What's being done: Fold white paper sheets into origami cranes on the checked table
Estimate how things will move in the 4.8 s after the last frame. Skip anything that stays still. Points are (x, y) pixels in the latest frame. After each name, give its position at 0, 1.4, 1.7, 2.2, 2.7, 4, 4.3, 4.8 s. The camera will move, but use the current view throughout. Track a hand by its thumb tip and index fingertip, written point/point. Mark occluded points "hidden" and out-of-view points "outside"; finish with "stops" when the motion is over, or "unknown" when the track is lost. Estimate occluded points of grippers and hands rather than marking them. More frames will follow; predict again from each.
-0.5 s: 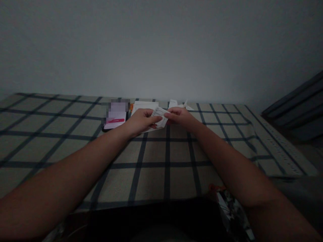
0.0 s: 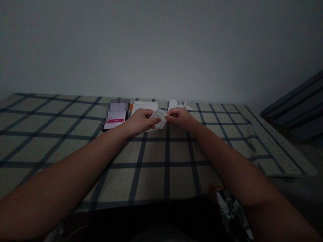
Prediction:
partly folded white printed paper: (159, 118) (162, 112) (160, 116) (160, 118) (160, 118) (159, 115) (161, 113) (161, 111)
left hand: (162, 121)/(161, 122) (162, 120)/(158, 124) (164, 125)/(160, 128) (162, 127)/(159, 129) (161, 128)/(159, 130) (159, 115)/(157, 121) (160, 115)/(155, 121) (162, 113)/(161, 117)
right hand: (165, 118)/(167, 122) (163, 119)/(165, 123) (162, 121)/(163, 125) (160, 126)/(161, 127) (161, 127)/(160, 129) (165, 113)/(167, 121) (166, 108)/(167, 118) (167, 109)/(169, 117)

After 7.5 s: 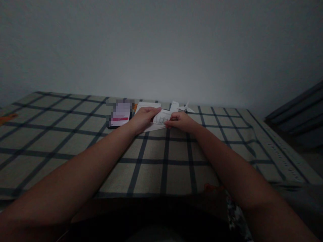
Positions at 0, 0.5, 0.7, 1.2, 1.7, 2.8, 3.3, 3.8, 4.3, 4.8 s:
left hand: (162, 109)/(161, 116) (159, 107)/(160, 112) (160, 107)/(159, 114) (159, 105)/(164, 111) (161, 108)/(165, 113) (162, 115)/(163, 115) (164, 116)/(164, 116) stops
right hand: (165, 124)/(168, 126) (165, 124)/(168, 126) (165, 120)/(168, 124) (170, 110)/(171, 114) (171, 107)/(172, 116) (172, 108)/(176, 120) (169, 115)/(169, 118) (169, 117)/(169, 119) stops

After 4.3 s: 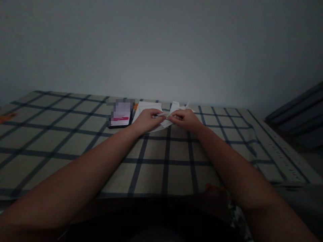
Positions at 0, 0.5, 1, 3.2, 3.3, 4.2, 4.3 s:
partly folded white printed paper: (166, 118) (166, 118) (167, 118) (166, 116) (166, 117) (161, 113) (162, 113)
right hand: (169, 119)/(170, 121) (169, 118)/(170, 120) (171, 116)/(170, 119) (168, 118)/(165, 115) (168, 117)/(165, 116) (170, 111)/(166, 111) (171, 111)/(166, 111)

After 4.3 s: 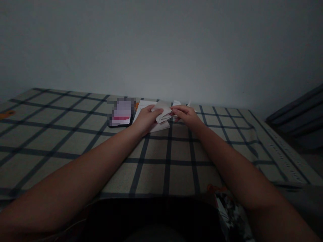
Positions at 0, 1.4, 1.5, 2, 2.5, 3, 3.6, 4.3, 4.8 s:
partly folded white printed paper: (163, 112) (163, 119) (163, 119) (164, 120) (167, 118) (169, 119) (168, 117) stops
left hand: (165, 111)/(164, 109) (169, 116)/(166, 112) (169, 116)/(166, 112) (169, 117)/(167, 113) (168, 114)/(167, 116) (169, 117)/(170, 117) (169, 119)/(167, 107) stops
right hand: (172, 111)/(168, 110) (170, 119)/(165, 115) (170, 119)/(165, 115) (169, 120)/(165, 115) (168, 117)/(168, 116) (169, 118)/(171, 116) (169, 116)/(170, 114) stops

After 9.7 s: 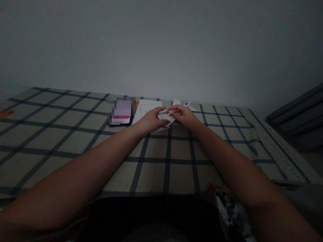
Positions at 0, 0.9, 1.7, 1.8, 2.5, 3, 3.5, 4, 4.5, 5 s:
partly folded white printed paper: (167, 116) (167, 116) (167, 116) (167, 117) (164, 120) stops
left hand: (170, 123)/(170, 112) (171, 124)/(171, 113) (171, 118)/(168, 105) (169, 116)/(166, 101) (168, 113)/(162, 117) (168, 112)/(167, 113) (168, 110)/(166, 112) (168, 109)/(165, 110) (167, 108)/(166, 110) (168, 110)/(167, 107)
right hand: (170, 115)/(167, 111) (170, 114)/(169, 110) (170, 113)/(170, 110) (170, 114)/(170, 111) (167, 116)/(166, 116) (167, 116)/(167, 117) stops

